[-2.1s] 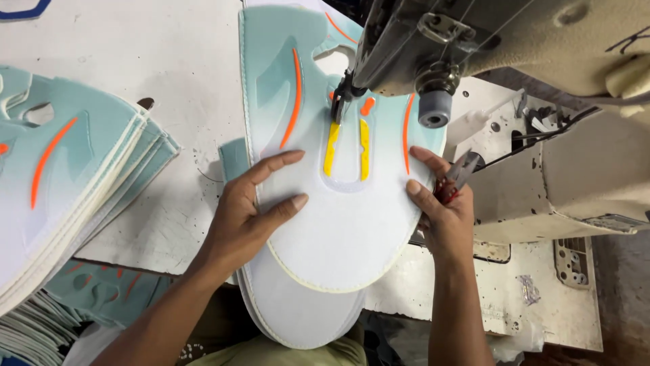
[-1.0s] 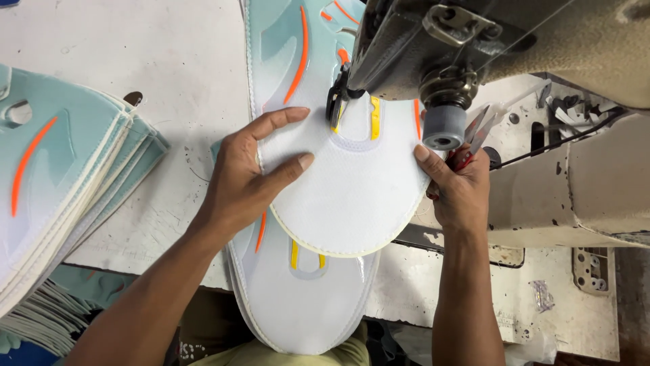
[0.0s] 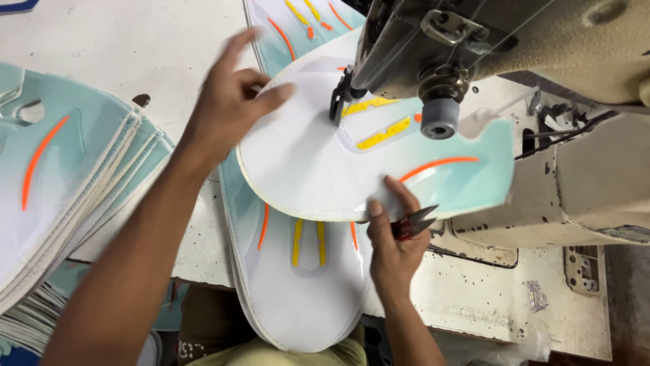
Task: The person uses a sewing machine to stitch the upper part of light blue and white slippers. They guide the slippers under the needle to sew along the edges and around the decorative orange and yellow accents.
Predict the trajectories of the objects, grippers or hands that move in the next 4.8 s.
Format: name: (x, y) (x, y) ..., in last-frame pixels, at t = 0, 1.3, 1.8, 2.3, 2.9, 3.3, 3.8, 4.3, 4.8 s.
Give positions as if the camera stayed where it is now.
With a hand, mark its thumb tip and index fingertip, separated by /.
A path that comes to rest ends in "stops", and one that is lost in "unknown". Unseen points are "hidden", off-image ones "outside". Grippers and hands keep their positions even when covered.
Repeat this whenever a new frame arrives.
red-handled thread snips: (411, 224) (483, 198) (460, 223) (467, 179) (458, 199) (388, 262) (413, 275) (458, 258) (441, 242)
light blue and white slipper upper: (374, 127) (356, 161) (353, 154) (353, 116) (337, 117) stops
light blue and white slipper upper: (308, 252) (308, 252) (308, 252) (308, 252) (308, 252) (296, 267) (294, 361) (318, 308) (315, 230)
left hand: (292, 106)/(267, 44) (288, 128)/(297, 74) (266, 152)/(263, 107) (275, 112)/(270, 73) (199, 131)/(203, 125) (257, 255)/(223, 218) (258, 328)/(263, 286) (274, 219)/(269, 191) (271, 171)/(266, 141)
right hand: (372, 205)/(385, 181) (440, 210)/(447, 183) (418, 214)/(431, 183) (425, 175)/(436, 145) (436, 199)/(432, 207) (362, 265)/(378, 242) (385, 279)/(386, 259) (424, 245)/(446, 220) (400, 232)/(406, 210)

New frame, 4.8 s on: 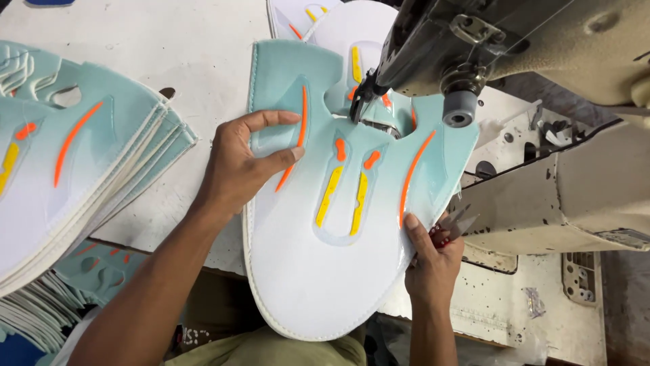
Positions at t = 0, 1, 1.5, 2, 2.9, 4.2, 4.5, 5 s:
red-handled thread snips: (449, 230) (464, 171) hidden hidden hidden (479, 155) (481, 136) (481, 159)
light blue and white slipper upper: (361, 59) (361, 59) (365, 4) outside outside hidden hidden hidden
light blue and white slipper upper: (343, 201) (363, 155) (364, 148) (364, 148) (364, 148) (373, 139) (375, 124) (379, 124)
left hand: (300, 153)/(297, 126) (301, 88)/(282, 54) (298, 40)/(307, 31) (325, 13)/outside outside (336, 159)/(332, 117) (340, 139)/(336, 100) (344, 123)/(348, 88)
right hand: (412, 219)/(416, 201) (449, 180)/(440, 191) (437, 115)/(449, 115) (402, 77)/(394, 60) (420, 54)/(415, 26) (436, 153)/(441, 127) (437, 134)/(443, 110) (436, 150)/(446, 126)

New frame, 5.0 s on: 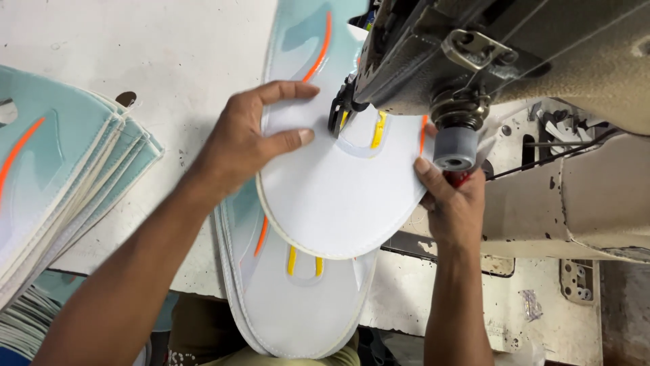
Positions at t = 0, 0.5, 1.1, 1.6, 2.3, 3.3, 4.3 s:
red-handled thread snips: (467, 171) (376, 247) (506, 212) (475, 175) (456, 212) (464, 178) (405, 283)
light blue and white slipper upper: (356, 132) (367, 142) (373, 151) (357, 167) (347, 152) (334, 101) (334, 101)
light blue and white slipper upper: (303, 285) (303, 285) (303, 285) (303, 285) (303, 285) (303, 285) (278, 312)
left hand: (313, 139)/(317, 97) (228, 142)/(183, 72) (310, 174)/(311, 127) (298, 124)/(285, 50) (258, 149)/(258, 103) (209, 109)/(218, 99) (224, 301)/(194, 224)
right hand: (418, 162)/(429, 133) (349, 231)/(361, 195) (475, 177)/(474, 170) (430, 182)/(441, 166) (413, 200)/(432, 171) (436, 178)/(430, 187) (363, 287)/(385, 243)

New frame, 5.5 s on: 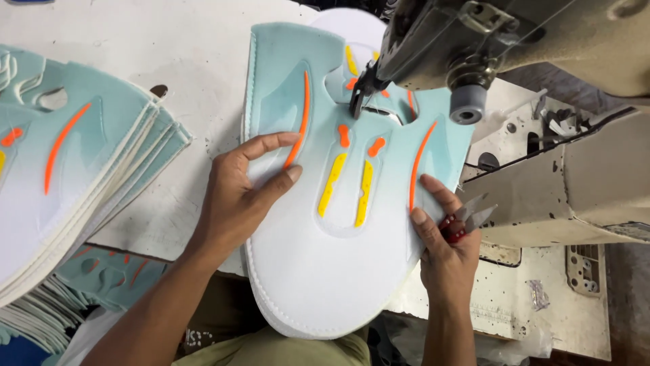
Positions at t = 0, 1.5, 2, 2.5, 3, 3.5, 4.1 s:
red-handled thread snips: (461, 223) hidden hidden hidden (489, 211) (483, 183) (484, 151)
light blue and white slipper upper: (357, 51) (375, 45) outside outside hidden hidden hidden
light blue and white slipper upper: (345, 191) (359, 139) (359, 139) (359, 139) (364, 160) (366, 158) (372, 137)
left hand: (299, 173)/(299, 146) (298, 41)/(304, 36) outside outside (289, 198)/(269, 115) (341, 205)/(332, 152) (347, 168)/(342, 122)
right hand: (417, 213)/(426, 184) (432, 108)/(448, 109) (461, 70)/(440, 55) (396, 68)/(390, 24) (460, 212)/(473, 169) (437, 187)/(439, 158) (439, 156)/(441, 133)

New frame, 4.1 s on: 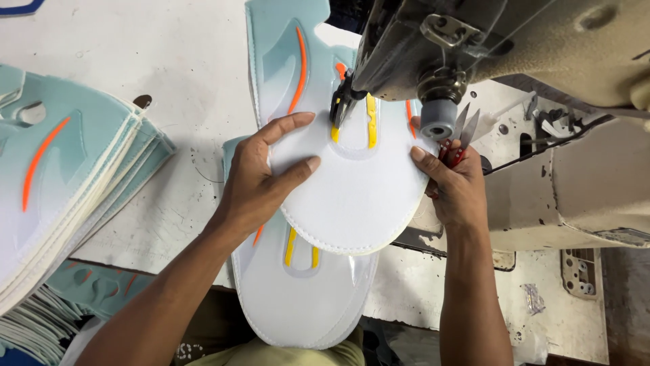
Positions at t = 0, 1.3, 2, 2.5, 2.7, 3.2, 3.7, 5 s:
red-handled thread snips: (458, 142) hidden (469, 114) (453, 231) (449, 221) (457, 176) hidden (442, 270)
light blue and white slipper upper: (352, 132) (364, 148) (362, 154) (341, 160) (340, 153) (340, 119) (317, 71) (317, 71)
light blue and white slipper upper: (303, 280) (303, 280) (303, 280) (303, 280) (303, 280) (303, 280) (303, 280) (318, 250)
left hand: (317, 165)/(312, 119) (313, 194)/(302, 152) (292, 146)/(306, 107) (263, 168)/(258, 118) (265, 156)/(260, 108) (274, 124)/(267, 79) (215, 167)/(200, 155) (260, 212)/(256, 185)
right hand: (414, 150)/(417, 125) (329, 248)/(339, 211) (458, 129)/(452, 113) (412, 224)/(422, 209) (410, 213)/(417, 194) (419, 171)/(423, 151) (420, 214)/(420, 214) (401, 253)/(436, 220)

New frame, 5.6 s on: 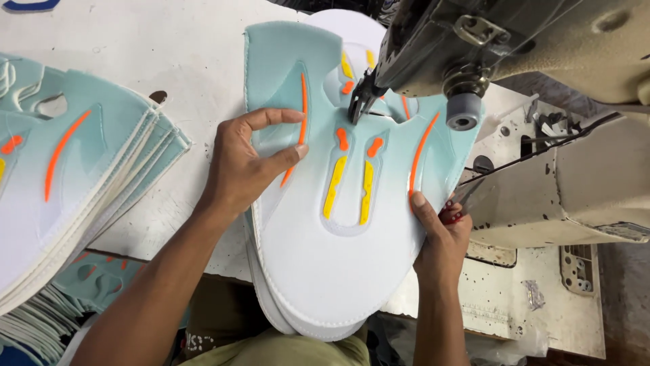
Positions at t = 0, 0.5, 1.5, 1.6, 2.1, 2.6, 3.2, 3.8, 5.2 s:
red-handled thread snips: (452, 212) (463, 188) hidden hidden hidden (503, 121) (477, 178) (475, 135) (454, 273)
light blue and white slipper upper: (355, 51) (355, 51) outside outside outside outside hidden hidden hidden
light blue and white slipper upper: (348, 193) (354, 176) (356, 148) (356, 148) (356, 148) (356, 148) (361, 165) (364, 132) (387, 141)
left hand: (304, 150)/(301, 126) (311, 134)/(308, 109) outside/(309, 5) outside outside outside (324, 201)/(320, 156) (332, 148)/(326, 111) (342, 177)/(327, 130)
right hand: (420, 196)/(425, 190) (425, 177)/(425, 173) (434, 81)/(433, 76) (436, 83)/(434, 73) (408, 86)/(408, 70) (470, 113)/(491, 103) (432, 185)/(435, 152) (429, 142)/(434, 115) (424, 258)/(414, 241)

